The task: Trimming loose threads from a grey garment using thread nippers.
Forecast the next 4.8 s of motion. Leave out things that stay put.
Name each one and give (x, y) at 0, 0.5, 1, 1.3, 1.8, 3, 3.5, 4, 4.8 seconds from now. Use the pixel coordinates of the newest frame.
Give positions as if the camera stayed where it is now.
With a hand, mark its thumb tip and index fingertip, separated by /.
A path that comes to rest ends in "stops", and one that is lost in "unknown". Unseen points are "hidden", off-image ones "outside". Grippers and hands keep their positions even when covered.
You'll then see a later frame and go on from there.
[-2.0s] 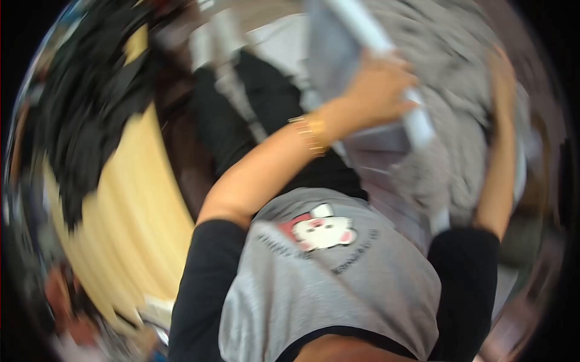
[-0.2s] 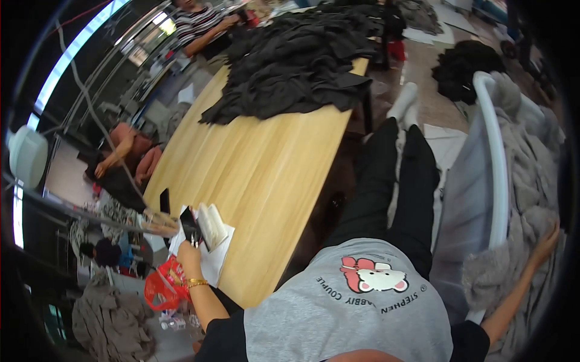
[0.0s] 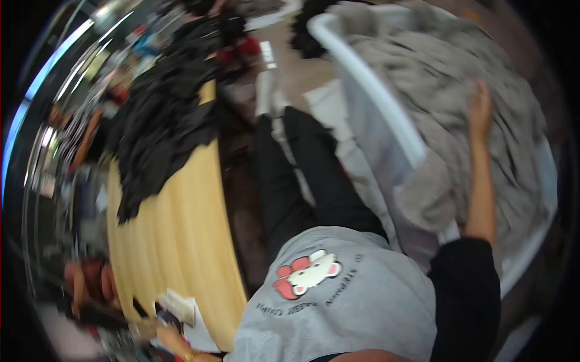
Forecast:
black thread nippers: (158, 324) (316, 129) (462, 80) (494, 105) (448, 73) (326, 169) (336, 171) stops
grey knit cardigan with sparkly buttons: (444, 100) (444, 100) (444, 100) (450, 95) (409, 60) (306, 142) (332, 152) (330, 149) (317, 142)
left hand: (173, 317)/(160, 317) (309, 142)/(305, 125) (433, 97)/(433, 85) (434, 58)/(429, 61) (332, 34)/(341, 31) (243, 152)/(247, 145) (251, 161)/(253, 156) (291, 178)/(294, 185) (269, 171)/(268, 167)
right hand: (476, 92)/(481, 81) (354, 152)/(352, 104) (455, 77)/(440, 68) (490, 95)/(482, 84) (437, 82)/(444, 61) (324, 184)/(327, 184) (334, 184)/(332, 184) stops

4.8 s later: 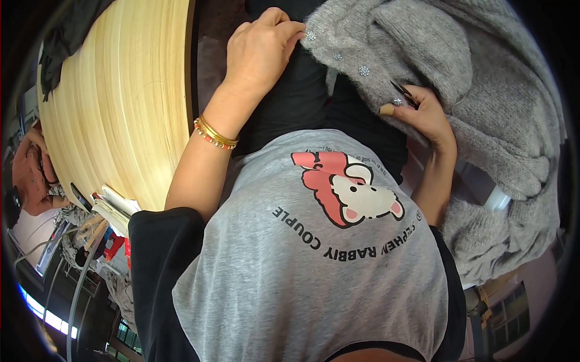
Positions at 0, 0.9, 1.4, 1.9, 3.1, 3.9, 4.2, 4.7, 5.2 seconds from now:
black thread nippers: (406, 95) (373, 77) (334, 70) (325, 68) (314, 28) (327, 69) (324, 69) (328, 66) (385, 61)
grey knit cardigan with sparkly buttons: (421, 54) (437, 83) (416, 92) (416, 93) (432, 95) (426, 85) (425, 85) (426, 83) (438, 101)
left hand: (303, 33)/(303, 25) (310, 45)/(318, 44) (284, 52)/(285, 49) (283, 50)/(291, 45) (291, 55)/(292, 52) (301, 50)/(298, 52) (305, 53)/(299, 54) (294, 44)/(288, 46) (239, 18)/(234, 22)
right hand: (391, 113)/(386, 104) (366, 90)/(360, 50) (333, 79)/(323, 52) (331, 76)/(333, 49) (300, 37)/(303, 47) (338, 83)/(332, 58) (336, 86)/(332, 60) (344, 79)/(338, 54) (389, 69)/(392, 51)

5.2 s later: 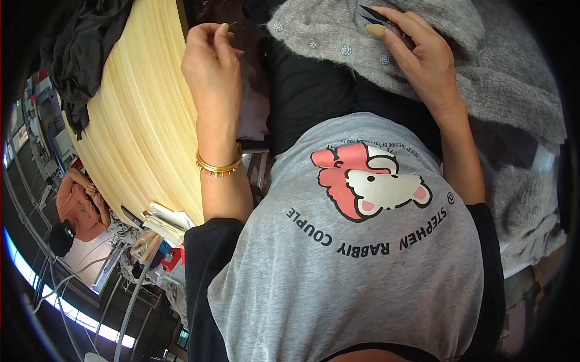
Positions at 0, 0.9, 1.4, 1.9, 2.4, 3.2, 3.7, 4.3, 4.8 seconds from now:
black thread nippers: (385, 24) (380, 36) (381, 38) (377, 41) (344, 50) (330, 51) (416, 32) (411, 28) (410, 33)
grey knit cardigan with sparkly buttons: (444, 41) (444, 41) (444, 41) (444, 41) (440, 56) (439, 52) (468, 67) stops
left hand: (227, 26)/(226, 31) (315, 51)/(300, 49) (295, 52)/(290, 51) (311, 56)/(301, 54) (303, 55)/(299, 53) (302, 57)/(300, 57) (241, 39)/(235, 40) (358, 54)/(338, 45) (343, 53)/(335, 53)
right hand: (391, 31)/(387, 11) (379, 46)/(367, 20) (379, 47)/(367, 21) (377, 51)/(363, 25) (354, 60)/(335, 36) (342, 57)/(327, 39) (430, 39)/(427, 12) (405, 32)/(400, 9) (404, 39)/(402, 17)

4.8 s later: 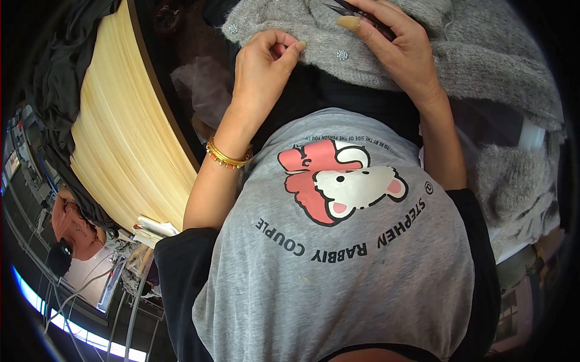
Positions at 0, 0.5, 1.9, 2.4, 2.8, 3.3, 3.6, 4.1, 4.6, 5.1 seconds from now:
black thread nippers: (362, 16) (359, 19) (321, 50) (316, 54) (373, 20) (402, 25) (402, 28) (391, 51) (387, 45) (364, 62)
grey knit cardigan with sparkly buttons: (435, 45) (435, 45) (419, 43) (418, 45) (456, 59) (456, 59) (456, 59) (456, 59) (456, 59) (446, 59)
left hand: (299, 48)/(292, 49) (302, 47)/(295, 41) (285, 40)/(287, 40) (287, 42)/(288, 42) (282, 39)/(275, 43) (349, 62)/(340, 49) (352, 60)/(342, 49) (325, 52)/(324, 51) (347, 59)/(336, 53) (319, 50)/(323, 49)
right hand: (356, 24)/(352, 1) (360, 26)/(351, 3) (326, 53)/(314, 37) (321, 57)/(311, 41) (356, 20)/(352, 11) (378, 20)/(371, 8) (389, 29)/(382, 16) (382, 56)/(371, 35) (383, 54)/(374, 32) (368, 70)/(355, 53)

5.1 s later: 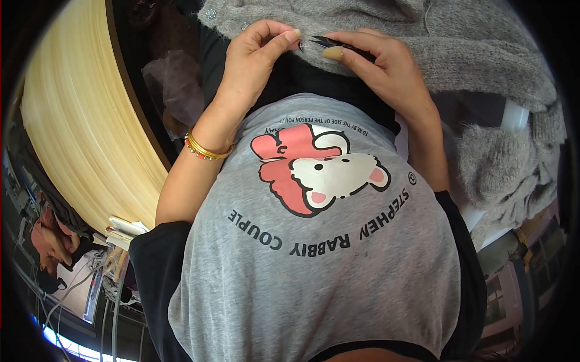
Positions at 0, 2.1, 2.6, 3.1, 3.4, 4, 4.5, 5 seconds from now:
black thread nippers: (341, 46) (435, 220) (360, 158) (529, 256) (526, 245) (516, 306) (521, 162) outside
grey knit cardigan with sparkly buttons: (426, 43) hidden (28, 112) stops
grey knit cardigan with sparkly buttons: hidden hidden (535, 92) (535, 92) (529, 101) (485, 50) (292, 2) (264, 28)
right hand: (344, 53)/(331, 37) (396, 236)/(394, 192) (362, 179)/(339, 137) (522, 269)/(552, 231) (518, 258)/(545, 220) (494, 328)/(526, 293) unknown

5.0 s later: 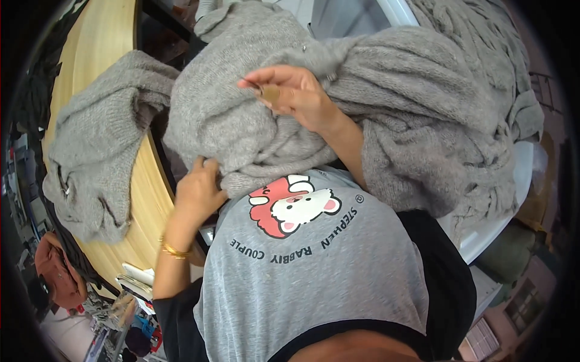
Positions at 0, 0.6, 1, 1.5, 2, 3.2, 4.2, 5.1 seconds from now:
black thread nippers: (259, 90) (308, 115) (313, 54) (247, 104) (252, 106) (252, 98) (191, 139) (192, 131)
grey knit cardigan with sparkly buttons: (254, 113) (263, 108) (225, 96) (221, 115) (215, 128) (204, 131) (158, 155) (191, 139)
left hand: (210, 182)/(208, 164) (288, 44)/(298, 36) (194, 51)/(198, 54) (189, 147)/(188, 145) (185, 144)/(187, 144) (171, 127)/(171, 121) (135, 156)/(134, 155) (163, 135)/(165, 126)
right hand: (271, 90)/(243, 78) (311, 121)/(286, 98) (317, 63)/(300, 46) (247, 117)/(232, 99) (250, 120)/(238, 102) (251, 112)/(237, 92) (208, 137)/(177, 129) (208, 131)/(182, 122)

